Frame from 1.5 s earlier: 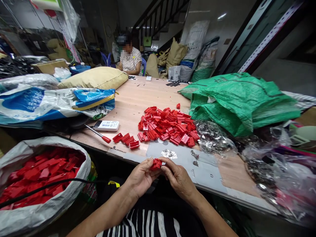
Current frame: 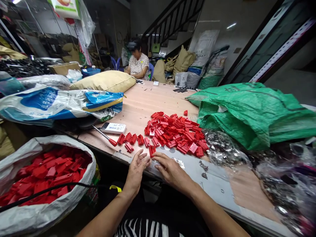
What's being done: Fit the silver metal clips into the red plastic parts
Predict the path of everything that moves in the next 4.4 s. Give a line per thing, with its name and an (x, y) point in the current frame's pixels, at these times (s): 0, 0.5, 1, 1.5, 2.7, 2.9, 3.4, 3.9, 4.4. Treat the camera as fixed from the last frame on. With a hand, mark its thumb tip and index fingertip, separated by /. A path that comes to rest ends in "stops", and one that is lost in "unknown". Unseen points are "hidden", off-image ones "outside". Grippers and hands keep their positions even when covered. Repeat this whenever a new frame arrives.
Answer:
red plastic housing: (152, 151) (161, 179) (162, 176) (163, 177) (163, 178) (163, 176) (174, 172) (170, 169) (166, 168)
small yellow-handled screwdriver: hidden hidden hidden (185, 167) (179, 181) (184, 184) hidden hidden hidden
small silver metal clip: hidden hidden hidden hidden hidden hidden hidden (203, 175) (196, 174)
left hand: (147, 157)/(144, 149) (159, 170)/(162, 167) (159, 169)/(163, 166) (160, 170)/(162, 166) (167, 178)/(165, 165) (166, 176)/(164, 164) (173, 174)/(179, 168) (172, 174)/(176, 165) (170, 173)/(169, 164)
right hand: (156, 164)/(149, 159) (188, 172)/(185, 169) (184, 166)/(185, 168) (182, 166)/(181, 166) (175, 182)/(175, 181) (179, 183)/(178, 183) (208, 179)/(207, 179) (208, 174)/(205, 175) (202, 173)/(201, 178)

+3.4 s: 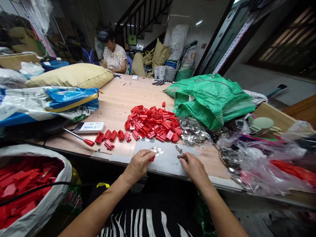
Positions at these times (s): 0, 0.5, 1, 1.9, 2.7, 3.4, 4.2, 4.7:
red plastic housing: (152, 158) (149, 156) (145, 157) (145, 159) (146, 163) (149, 167) (150, 173) (141, 160)
small yellow-handled screwdriver: hidden hidden hidden (165, 156) (162, 158) (160, 160) (163, 172) (165, 152)
small silver metal clip: hidden (179, 156) (173, 157) (158, 156) (150, 160) hidden hidden hidden
left hand: (152, 161)/(156, 154) (151, 161)/(154, 152) (149, 160)/(148, 153) (148, 163)/(146, 154) (148, 166)/(148, 156) (152, 171)/(153, 162) (155, 178)/(152, 168) (142, 161)/(140, 152)
right hand: (183, 159)/(182, 159) (182, 155)/(181, 156) (177, 155)/(177, 159) (160, 156)/(161, 157) (153, 160)/(150, 164) (152, 164)/(157, 164) (158, 173)/(157, 172) (164, 152)/(161, 152)

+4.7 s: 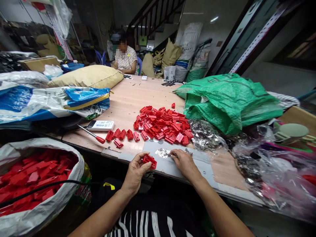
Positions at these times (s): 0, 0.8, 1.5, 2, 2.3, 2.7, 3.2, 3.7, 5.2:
red plastic housing: (150, 161) (152, 162) (153, 163) (151, 160) (152, 161) (151, 160) (151, 161) (150, 162) (130, 148)
small yellow-handled screwdriver: (174, 155) (166, 162) (168, 167) (164, 167) (161, 167) (160, 168) (161, 166) (162, 163) (173, 144)
left hand: (151, 162)/(148, 154) (152, 161)/(152, 151) (154, 163)/(154, 153) (154, 166)/(156, 156) (154, 166)/(157, 156) (154, 167)/(157, 157) (153, 166)/(158, 158) (154, 167)/(156, 159) (136, 150)/(128, 139)
right hand: (173, 155)/(170, 155) (160, 162)/(160, 164) (162, 168)/(160, 164) (162, 167)/(158, 165) (161, 167)/(156, 166) (160, 167)/(156, 166) (160, 167)/(154, 167) (163, 166)/(159, 164) (171, 146)/(169, 139)

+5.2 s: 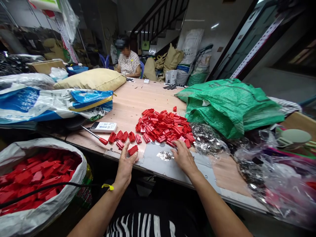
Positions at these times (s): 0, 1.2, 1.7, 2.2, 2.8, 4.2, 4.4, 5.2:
red plastic housing: hidden (168, 148) (153, 161) (155, 162) (153, 162) (160, 178) stops
small yellow-handled screwdriver: (175, 147) hidden (180, 166) (195, 165) (198, 164) hidden hidden (174, 167)
left hand: (138, 152)/(130, 141) (150, 159)/(146, 151) (155, 165)/(152, 158) (159, 169)/(155, 159) (152, 160)/(151, 151) (160, 169)/(165, 166) (161, 170)/(165, 167) (158, 168)/(160, 167)
right hand: (172, 149)/(171, 142) (172, 147)/(171, 148) (175, 165)/(173, 162) (191, 165)/(192, 165) (193, 165)/(193, 165) (167, 172)/(162, 174) (166, 172)/(162, 175) (168, 168)/(165, 169)

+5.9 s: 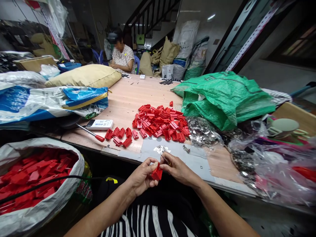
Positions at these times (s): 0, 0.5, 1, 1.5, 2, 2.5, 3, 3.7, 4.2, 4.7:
red plastic housing: (157, 173) (157, 166) (156, 165) (157, 169) (155, 170) (147, 158) (147, 158) (150, 162) (151, 164) (149, 159)
small yellow-handled screwdriver: (167, 160) (170, 159) (169, 162) (169, 166) (169, 171) (171, 150) (174, 150) (166, 158) stops
left hand: (158, 162)/(157, 164) (156, 158)/(159, 159) (159, 169)/(160, 159) (159, 173)/(161, 165) (156, 175)/(156, 166) (147, 160)/(147, 149) (152, 162)/(148, 152) (156, 165)/(153, 158) (156, 167)/(157, 158) (153, 162)/(152, 153)
right hand: (160, 164)/(163, 165) (160, 161)/(165, 161) (159, 162)/(164, 163) (161, 167)/(163, 166) (162, 171)/(161, 167) (171, 151)/(169, 151) (169, 151)/(169, 153) (156, 158)/(160, 160) (155, 161)/(157, 159) (161, 158)/(160, 157)

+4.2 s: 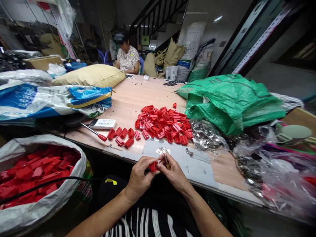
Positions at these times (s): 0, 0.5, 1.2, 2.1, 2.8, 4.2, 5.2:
red plastic housing: (153, 166) (151, 161) (153, 166) (151, 159) (152, 158) (150, 161) (141, 155)
small yellow-handled screwdriver: (167, 162) (168, 161) (164, 162) (163, 164) (161, 165) (159, 163) (155, 143)
left hand: (158, 170)/(159, 161) (155, 164)/(154, 155) (157, 168)/(158, 160) (154, 163)/(157, 152) (154, 164)/(158, 154) (148, 155)/(150, 157) (140, 150)/(139, 151)
right hand: (157, 163)/(159, 161) (164, 161)/(161, 159) (158, 161)/(161, 166) (162, 166)/(159, 164) (162, 166)/(157, 166) (156, 164)/(151, 154) (152, 145)/(149, 144)

